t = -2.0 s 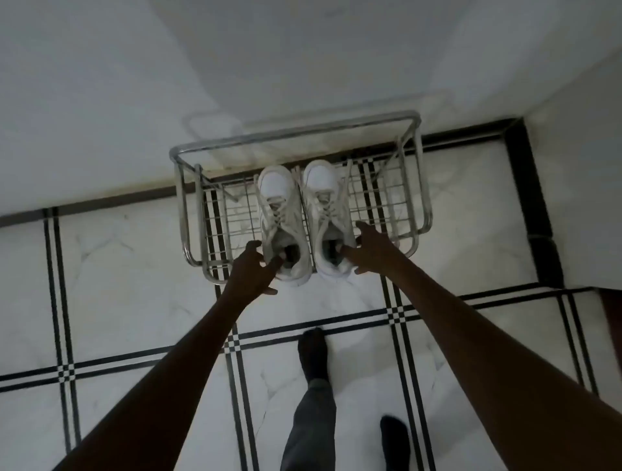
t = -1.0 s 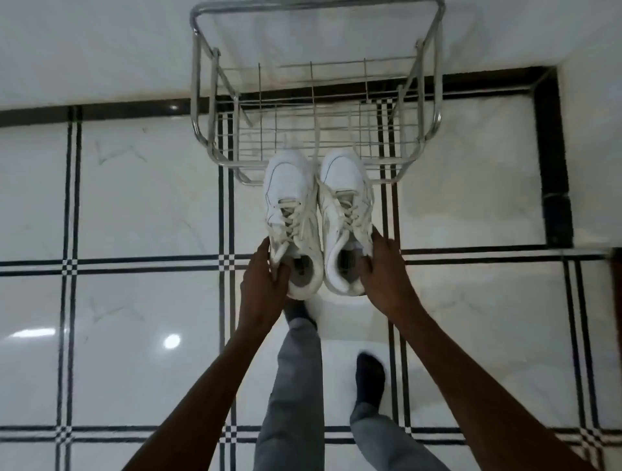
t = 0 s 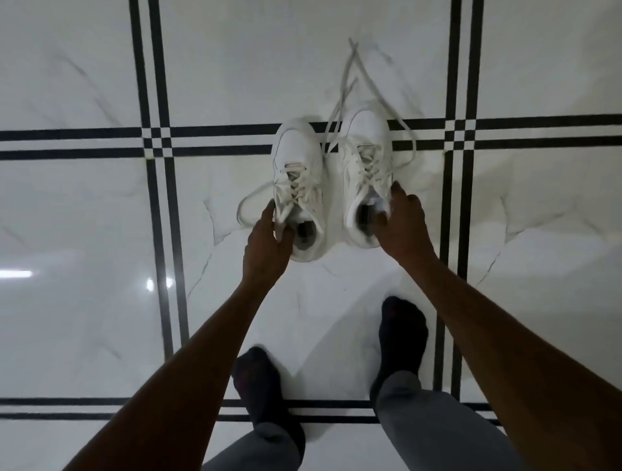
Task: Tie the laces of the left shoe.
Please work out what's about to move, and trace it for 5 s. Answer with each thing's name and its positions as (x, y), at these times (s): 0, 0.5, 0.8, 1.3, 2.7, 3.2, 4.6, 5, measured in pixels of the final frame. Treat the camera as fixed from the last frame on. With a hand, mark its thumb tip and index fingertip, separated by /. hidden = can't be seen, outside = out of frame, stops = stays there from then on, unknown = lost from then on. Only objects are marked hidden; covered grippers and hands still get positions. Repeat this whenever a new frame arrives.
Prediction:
white lace-up sneaker: (298, 189) (298, 188) (294, 194) (294, 197) (279, 215) (266, 216) (272, 212) (281, 209)
left hand: (294, 225)/(276, 199) (288, 196)/(278, 200) (278, 198)/(273, 203) (275, 186)/(266, 182) (242, 182)/(255, 166) (254, 206)/(275, 201) (259, 193)/(250, 204) (261, 194)/(256, 201)
right hand: (377, 213)/(392, 186) (295, 194)/(311, 199) (302, 190)/(304, 188) (312, 170)/(312, 170) (300, 155)/(293, 154) (277, 187)/(287, 165) (283, 191)/(282, 194) (285, 177)/(292, 184)

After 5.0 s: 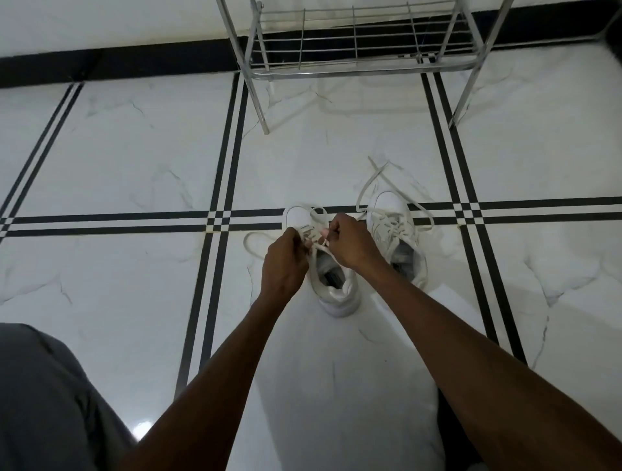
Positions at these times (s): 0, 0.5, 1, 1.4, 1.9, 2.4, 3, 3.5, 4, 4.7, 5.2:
left hand: (305, 243)/(300, 250) (301, 232)/(299, 238) (292, 186)/(303, 192) (291, 195)/(308, 213) (277, 214)/(274, 219) (242, 256)/(231, 254) (284, 256)/(289, 254) (275, 259)/(283, 249) (288, 253)/(289, 256) (279, 257)/(281, 253) (279, 216)/(291, 231)
right hand: (326, 230)/(333, 235) (316, 226)/(323, 232) (284, 226)/(290, 237) (317, 217)/(315, 217) (313, 200)/(316, 205) (337, 211)/(362, 217) (324, 235)/(327, 235) (338, 245)/(339, 245) (331, 245)/(333, 247) (346, 245)/(341, 243) (327, 202)/(326, 221)

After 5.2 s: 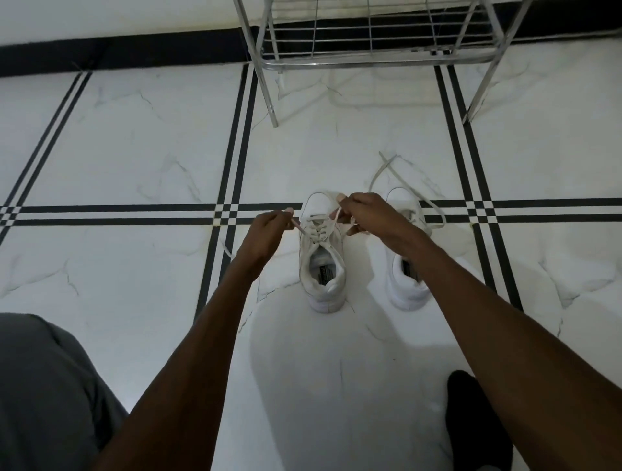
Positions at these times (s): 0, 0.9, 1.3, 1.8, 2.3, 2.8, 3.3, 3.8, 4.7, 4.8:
left hand: (289, 210)/(301, 226) (308, 213)/(317, 194) (314, 220)/(310, 191) (307, 222)/(290, 199) (308, 216)/(300, 197) (301, 220)/(308, 220) (270, 246)/(278, 242) (275, 247)/(283, 244) (291, 251)/(294, 244) (294, 251)/(294, 246)
right hand: (339, 196)/(337, 216) (327, 205)/(333, 201) (319, 217)/(313, 218) (318, 215)/(315, 211) (324, 218)/(324, 216) (333, 217)/(338, 212) (373, 221)/(380, 214) (372, 225)/(370, 219) (342, 230)/(347, 231) (342, 233)/(347, 236)

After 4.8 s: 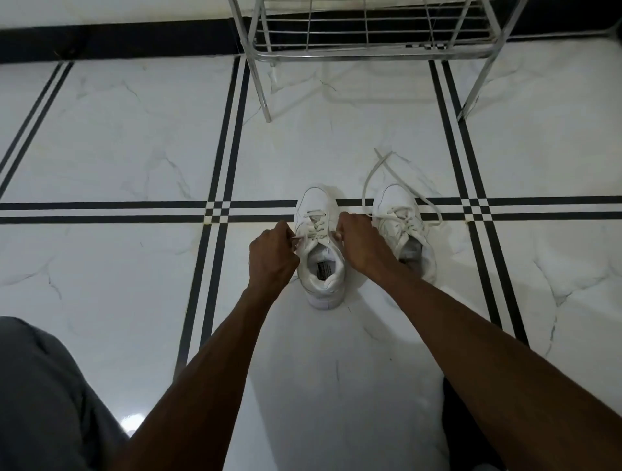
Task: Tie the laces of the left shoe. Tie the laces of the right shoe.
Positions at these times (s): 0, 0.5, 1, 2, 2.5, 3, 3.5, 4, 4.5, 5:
white lace-up sneaker: (319, 247) (289, 241) (296, 239) stops
white lace-up sneaker: (403, 237) (403, 237) (403, 237) (410, 244) (385, 242) (374, 247) (377, 250) (381, 252) (381, 252) (375, 250)
left hand: (289, 250)/(289, 244) (258, 217)/(278, 227) (294, 208)/(292, 205) (403, 235)/(395, 223) (372, 229)/(366, 229) (353, 223)/(346, 221) (352, 190)/(360, 202) (360, 179)/(370, 197) (364, 189)/(372, 199) (324, 194)/(317, 197)
right hand: (338, 231)/(342, 234) (308, 230)/(307, 232) (339, 215)/(333, 218) (409, 223)/(412, 226) (391, 227)/(391, 224) (382, 230)/(383, 220) (381, 202)/(381, 206) (358, 207)/(365, 217) (376, 203)/(379, 199) (386, 199)/(392, 203)

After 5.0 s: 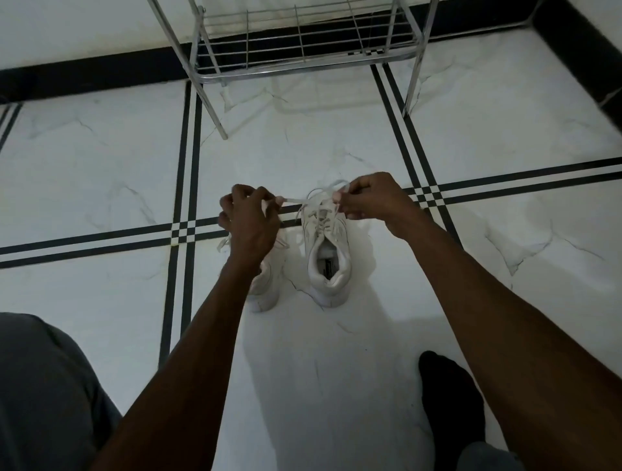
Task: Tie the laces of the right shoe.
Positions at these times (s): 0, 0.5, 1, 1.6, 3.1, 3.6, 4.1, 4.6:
left hand: (279, 201)/(274, 204) (283, 224)/(287, 209) (286, 238)/(296, 235) (298, 238)/(312, 235) (296, 206)/(314, 219) (318, 194)/(326, 203) (321, 212)/(333, 198) (326, 212)/(316, 189)
right hand: (335, 197)/(342, 201) (349, 220)/(366, 207) (357, 232)/(354, 232) (347, 232)/(343, 232) (356, 206)/(354, 223) (347, 192)/(335, 188) (329, 202)/(332, 203) (331, 206)/(326, 204)

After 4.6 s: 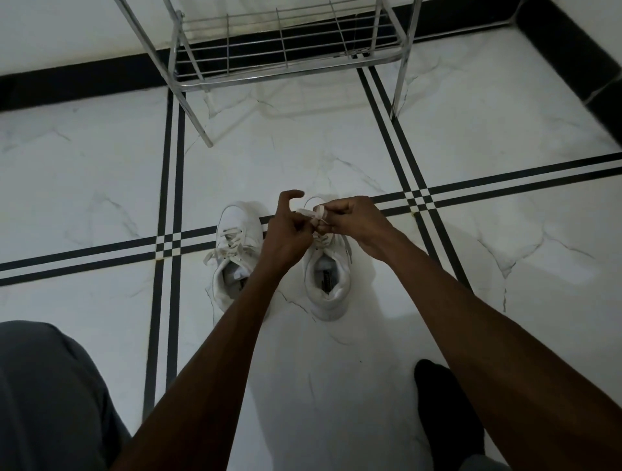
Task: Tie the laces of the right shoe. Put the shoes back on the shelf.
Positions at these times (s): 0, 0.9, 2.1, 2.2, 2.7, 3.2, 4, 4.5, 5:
white lace-up sneaker: (236, 256) (236, 256) (236, 256) (236, 256) (236, 256) (236, 256) (236, 256) (232, 265) (246, 241)
white lace-up sneaker: (327, 257) (325, 256) (325, 256) (325, 257) (324, 257) (325, 257) (312, 251) (295, 249) (298, 241)
left hand: (315, 222)/(304, 198) (307, 226)/(309, 210) (268, 262)/(272, 257) (269, 264)/(273, 258) (296, 255)/(306, 226) (286, 265)/(299, 256) (229, 231)/(206, 230) (241, 287)/(230, 260) (244, 268)/(233, 250)
right hand: (319, 216)/(314, 214) (329, 229)/(327, 222) (378, 240)/(382, 249) (380, 242)/(386, 250) (343, 241)/(337, 227) (360, 244)/(349, 240) (319, 269)/(322, 251) (302, 259)/(309, 245) (306, 251)/(311, 228)

